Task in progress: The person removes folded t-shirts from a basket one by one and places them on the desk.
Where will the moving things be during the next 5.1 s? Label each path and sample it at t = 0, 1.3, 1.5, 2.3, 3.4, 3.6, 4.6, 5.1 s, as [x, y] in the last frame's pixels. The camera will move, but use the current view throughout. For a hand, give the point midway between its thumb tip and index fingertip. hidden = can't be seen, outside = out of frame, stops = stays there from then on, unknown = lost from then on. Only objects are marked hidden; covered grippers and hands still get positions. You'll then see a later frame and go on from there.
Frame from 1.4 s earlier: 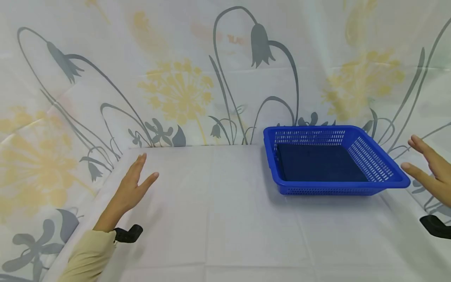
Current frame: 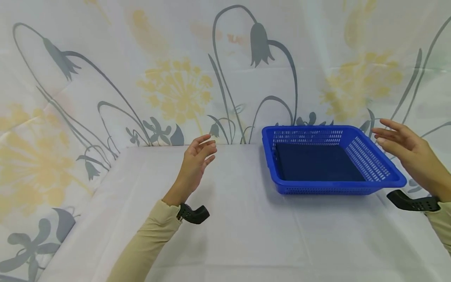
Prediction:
left hand: [215, 141] [265, 140] [271, 141] [292, 144] [294, 150] [294, 151] [303, 157] [303, 159]
right hand: [381, 131] [373, 133] [372, 135] [360, 144] [347, 153] [347, 156] [346, 156] [342, 160]

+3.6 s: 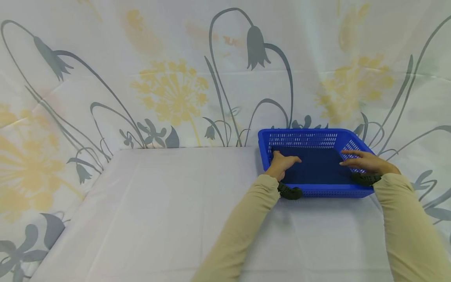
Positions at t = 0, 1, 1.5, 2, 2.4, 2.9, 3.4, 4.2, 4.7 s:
folded navy blue t-shirt: [312, 167] [313, 167] [313, 167] [314, 166] [317, 164] [320, 158] [322, 152] [317, 147] [310, 146]
left hand: [290, 154] [299, 159] [298, 162] [298, 158] [299, 154] [295, 147] [292, 141] [286, 135] [276, 132]
right hand: [342, 158] [341, 159] [337, 162] [334, 160] [336, 154] [338, 147] [339, 139] [339, 133] [335, 132]

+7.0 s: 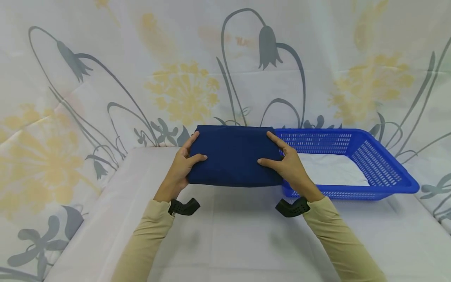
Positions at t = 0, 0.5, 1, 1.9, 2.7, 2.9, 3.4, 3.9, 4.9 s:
folded navy blue t-shirt: [235, 156] [220, 161] [214, 167] [209, 170] stops
left hand: [205, 144] [192, 149] [189, 156] [187, 161] [186, 166] [185, 167] [184, 170] [183, 170] [193, 171]
right hand: [264, 146] [249, 151] [241, 158] [233, 163] [233, 168] [232, 169] [232, 171] [234, 171] [241, 171]

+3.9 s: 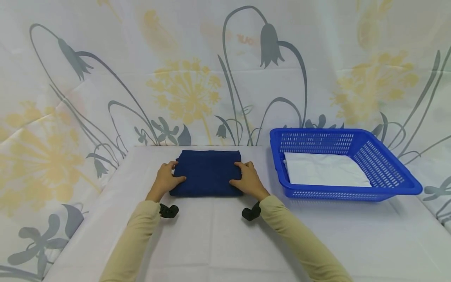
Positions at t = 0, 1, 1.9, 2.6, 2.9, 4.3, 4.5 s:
left hand: [184, 169] [193, 170] [222, 160] [260, 147] [275, 144] [305, 144] [304, 145]
right hand: [234, 171] [241, 170] [268, 157] [312, 144] [329, 137] [363, 136] [360, 140]

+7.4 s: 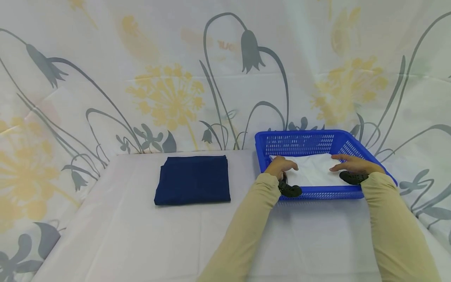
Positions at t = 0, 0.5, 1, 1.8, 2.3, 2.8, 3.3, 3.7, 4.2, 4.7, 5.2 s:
folded white t-shirt: [311, 172] [313, 171] [315, 167] [316, 154] [314, 147] [309, 145] [296, 144] [277, 150] [256, 161] [233, 180] [216, 201]
left hand: [291, 164] [292, 164] [293, 159] [290, 140] [286, 133] [277, 129] [261, 129] [242, 136] [220, 146] [199, 166] [185, 187]
right hand: [333, 164] [332, 164] [334, 158] [332, 141] [334, 135] [333, 131] [325, 132] [308, 139] [291, 150] [269, 170] [252, 190]

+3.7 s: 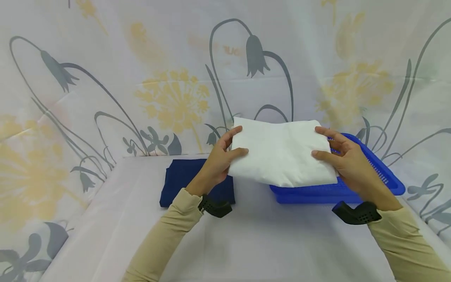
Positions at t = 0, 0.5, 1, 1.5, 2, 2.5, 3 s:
folded white t-shirt: [282, 153] [261, 163] [238, 182] [221, 203] [208, 222] [198, 231] hidden
left hand: [247, 138] [225, 148] [204, 168] [190, 189] [179, 210] [169, 219] unknown
right hand: [313, 141] [296, 153] [274, 172] [256, 192] [244, 211] [233, 220] unknown

